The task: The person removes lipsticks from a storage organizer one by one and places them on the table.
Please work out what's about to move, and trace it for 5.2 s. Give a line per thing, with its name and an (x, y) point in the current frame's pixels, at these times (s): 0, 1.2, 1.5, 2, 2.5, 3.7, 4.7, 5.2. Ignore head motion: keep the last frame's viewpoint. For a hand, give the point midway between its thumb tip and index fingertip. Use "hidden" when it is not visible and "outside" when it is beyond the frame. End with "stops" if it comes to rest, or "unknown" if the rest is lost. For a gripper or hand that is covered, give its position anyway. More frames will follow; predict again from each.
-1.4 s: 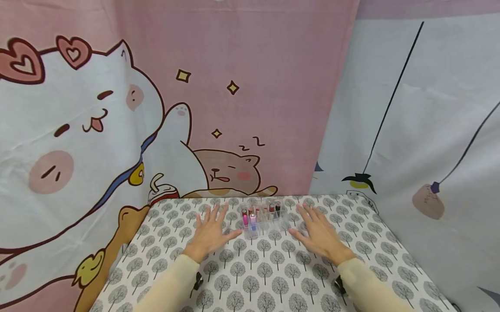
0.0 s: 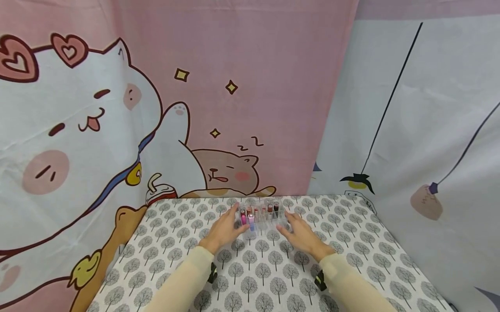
clear plastic lipstick organizer: (261, 217) (261, 222) (261, 224) (261, 229) (262, 234) (263, 242) stops
blue and pink gradient lipstick: (252, 223) (251, 229) (250, 230) (250, 236) (250, 241) stops
hot pink lipstick: (244, 219) (242, 224) (242, 226) (242, 231) (241, 236) (242, 240) stops
left hand: (248, 214) (248, 219) (248, 221) (247, 225) (247, 231) (250, 233) stops
right hand: (287, 218) (290, 229) (291, 233) (292, 237) (294, 243) (297, 242) (267, 235) (258, 236)

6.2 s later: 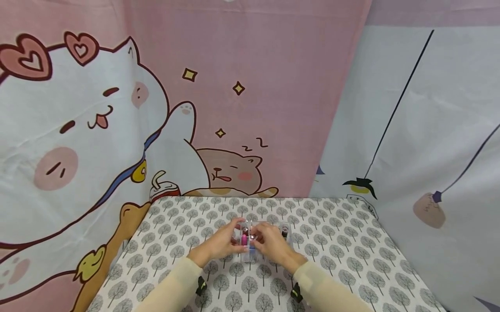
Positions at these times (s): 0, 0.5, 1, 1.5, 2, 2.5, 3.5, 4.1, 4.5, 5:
blue and pink gradient lipstick: (252, 244) (253, 244) (253, 240) (257, 236) (259, 231) (266, 227) (283, 219) (297, 214) (303, 215) (305, 218)
right hand: (256, 240) (256, 240) (258, 235) (261, 231) (265, 226) (271, 223) (289, 212) (304, 207) (309, 209) (312, 211)

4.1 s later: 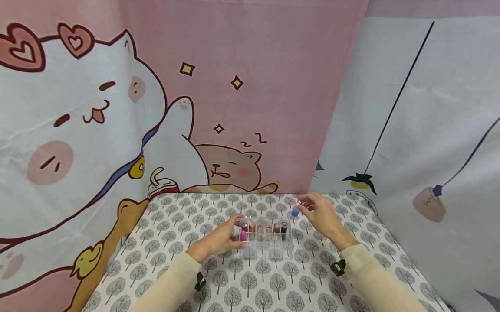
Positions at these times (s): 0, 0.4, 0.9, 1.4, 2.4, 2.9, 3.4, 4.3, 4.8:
blue and pink gradient lipstick: (296, 210) (302, 211) (305, 214) (306, 217) stops
right hand: (304, 203) (309, 205) (312, 207) (312, 211) (313, 212) (313, 212) (312, 210) (297, 210) (285, 215)

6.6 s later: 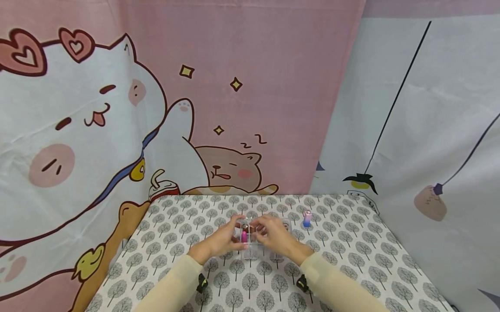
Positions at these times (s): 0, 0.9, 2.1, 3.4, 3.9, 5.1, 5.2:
hot pink lipstick: (245, 237) (245, 237) (244, 237) (245, 236) (245, 235) (254, 228) (256, 227)

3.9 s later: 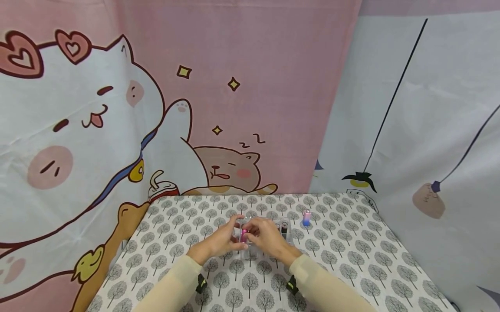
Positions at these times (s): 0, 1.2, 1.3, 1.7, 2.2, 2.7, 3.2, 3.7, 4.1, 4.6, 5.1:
hot pink lipstick: (245, 235) (253, 228) (255, 227) (261, 225) (272, 220) (283, 213) (293, 210) (303, 207) (309, 205) (317, 206) (317, 212)
right hand: (249, 234) (260, 226) (261, 226) (268, 222) (278, 216) (290, 209) (301, 206) (310, 203) (318, 201) (325, 202) (325, 207)

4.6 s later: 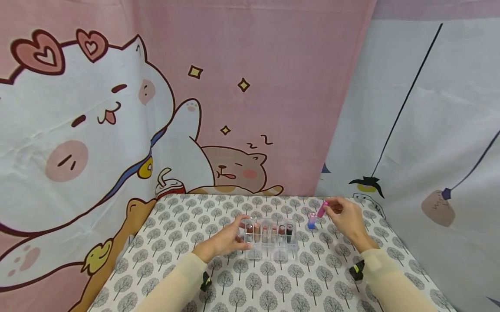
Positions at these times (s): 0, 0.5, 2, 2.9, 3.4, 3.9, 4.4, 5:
hot pink lipstick: (323, 209) (323, 215) (318, 221) stops
right hand: (331, 205) (331, 210) (326, 217) (330, 215) (323, 217) (309, 223) (299, 226) (295, 229)

